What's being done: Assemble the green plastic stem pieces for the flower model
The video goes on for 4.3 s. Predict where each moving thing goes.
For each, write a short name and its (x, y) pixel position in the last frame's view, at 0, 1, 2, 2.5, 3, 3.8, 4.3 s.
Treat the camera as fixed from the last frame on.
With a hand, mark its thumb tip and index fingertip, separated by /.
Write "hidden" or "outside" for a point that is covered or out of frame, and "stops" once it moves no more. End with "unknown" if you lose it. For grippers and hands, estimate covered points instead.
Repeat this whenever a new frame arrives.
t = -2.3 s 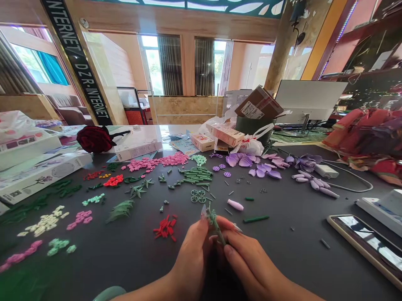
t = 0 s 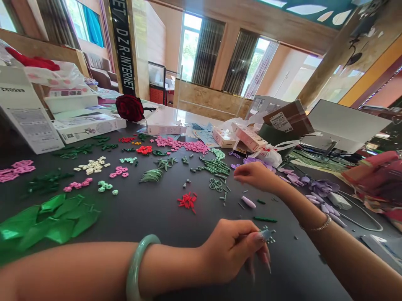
green plastic flower stem assembly: (265, 237) (271, 238) (275, 247) (276, 251) (270, 241) stops
left hand: (267, 232)/(261, 255) (265, 244)/(261, 259) (273, 252)/(259, 265) (272, 254)/(259, 273) (272, 246)/(260, 262) (272, 242)/(261, 261) (269, 244)/(269, 243)
right hand: (235, 177)/(235, 182) (191, 155)/(192, 152) (285, 231)/(308, 261) (299, 242)/(285, 258) unknown

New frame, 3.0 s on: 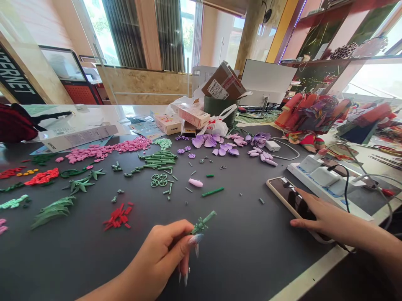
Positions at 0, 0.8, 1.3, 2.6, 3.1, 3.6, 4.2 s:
green plastic flower stem assembly: (200, 226) (198, 222) (200, 222) (208, 231) (209, 231) (210, 234) (211, 234)
left hand: (197, 233)/(193, 255) (196, 231)/(191, 255) (195, 232)/(204, 226) (197, 243)/(217, 225) (197, 242)/(219, 231) (198, 240)/(216, 236) (198, 242)/(222, 234)

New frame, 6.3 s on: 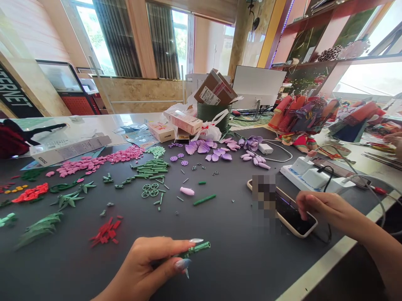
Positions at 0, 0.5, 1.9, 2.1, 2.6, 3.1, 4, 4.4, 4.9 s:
green plastic flower stem assembly: (192, 249) (191, 249) (176, 250) (166, 232) (176, 224) (176, 226) (175, 221) (174, 216) (174, 223)
left hand: (185, 260)/(201, 248) (184, 258)/(199, 246) (178, 253)/(180, 256) (158, 233)/(168, 253) (162, 230)/(166, 239) (161, 231)/(163, 238) (158, 225)/(157, 238) (157, 223)/(155, 239) (160, 228)/(159, 245)
right hand: (300, 194)/(302, 216) (293, 197)/(283, 207) (189, 244)/(184, 250) (176, 224)/(176, 235) (181, 222)/(185, 229) (180, 222)/(186, 231) (177, 220)/(180, 228) (177, 215)/(181, 215) (176, 219)/(182, 223)

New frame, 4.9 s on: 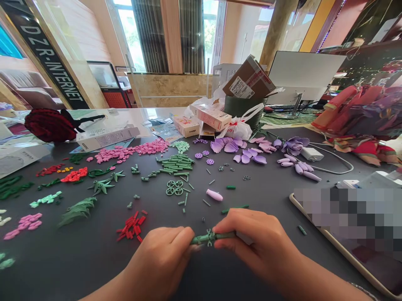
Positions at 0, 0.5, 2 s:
green plastic flower stem assembly: (209, 238) (206, 227) (206, 241)
left hand: (191, 241)/(187, 259) (190, 237)/(182, 261) (196, 252)/(189, 278)
right hand: (217, 241)/(219, 242) (224, 215)/(222, 222) (233, 249)/(214, 235)

